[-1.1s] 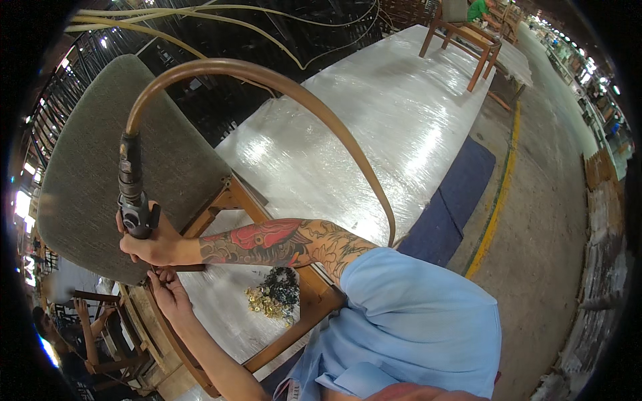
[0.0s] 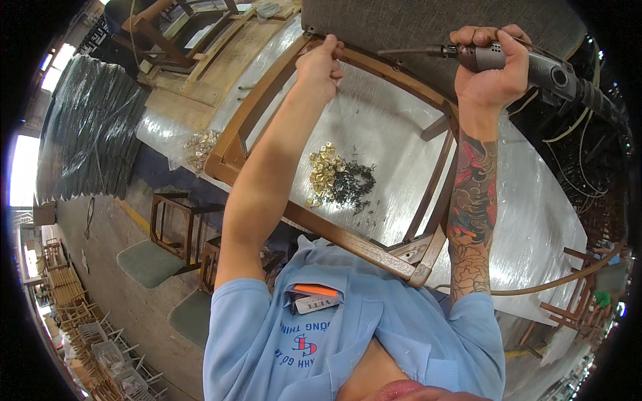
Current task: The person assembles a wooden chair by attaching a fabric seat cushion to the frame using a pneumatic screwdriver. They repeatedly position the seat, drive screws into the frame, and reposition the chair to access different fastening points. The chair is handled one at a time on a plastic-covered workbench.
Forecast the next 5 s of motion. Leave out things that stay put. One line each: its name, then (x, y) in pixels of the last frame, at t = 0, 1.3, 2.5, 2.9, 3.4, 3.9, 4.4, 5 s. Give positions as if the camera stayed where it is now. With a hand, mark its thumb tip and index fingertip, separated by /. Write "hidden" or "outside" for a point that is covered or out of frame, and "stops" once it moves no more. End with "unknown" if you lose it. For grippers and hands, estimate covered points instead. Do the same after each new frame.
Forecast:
pneumatic screwdriver with air hose: (524, 66) (529, 67) (495, 19) (472, 13) outside outside outside outside
left hand: (333, 36)/(340, 44) (370, 40)/(369, 51) (384, 111)/(368, 110) (398, 127)/(384, 122) (410, 179)/(398, 172) (404, 172)/(393, 167) (400, 176)/(389, 165) (389, 161)/(375, 151)
right hand: (505, 41)/(506, 33) (498, 38)/(502, 32) (447, 19)/(458, 12) (430, 15)/(441, 8) (407, 3)/(413, 10) (406, 6)/(412, 8) (402, 1)/(408, 3) (408, 2)/(413, 12)

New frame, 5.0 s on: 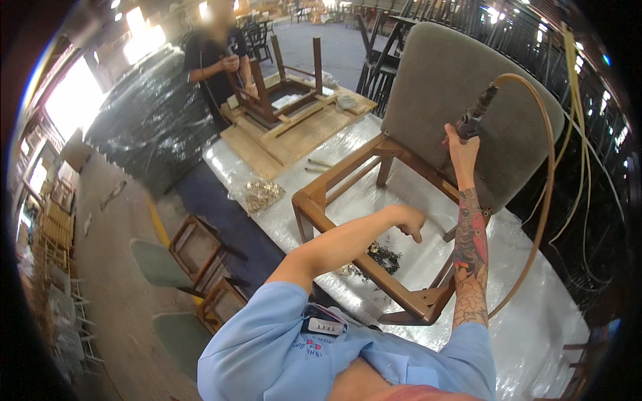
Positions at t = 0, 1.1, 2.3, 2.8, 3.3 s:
wooden chair with grey fabric backrest: (423, 170) (423, 170) (432, 171) (363, 106) (315, 97)
pneumatic screwdriver with air hose: (470, 121) hidden hidden (437, 318) (437, 318)
left hand: (414, 242)/(404, 234) (394, 217)/(394, 209) (339, 172)/(344, 172) (265, 76)/(268, 81) (231, 208)/(234, 213)
right hand: (445, 124)/(448, 131) (522, 212)/(524, 192) (452, 262)/(446, 269) (382, 172)/(379, 179) (331, 158)/(331, 168)

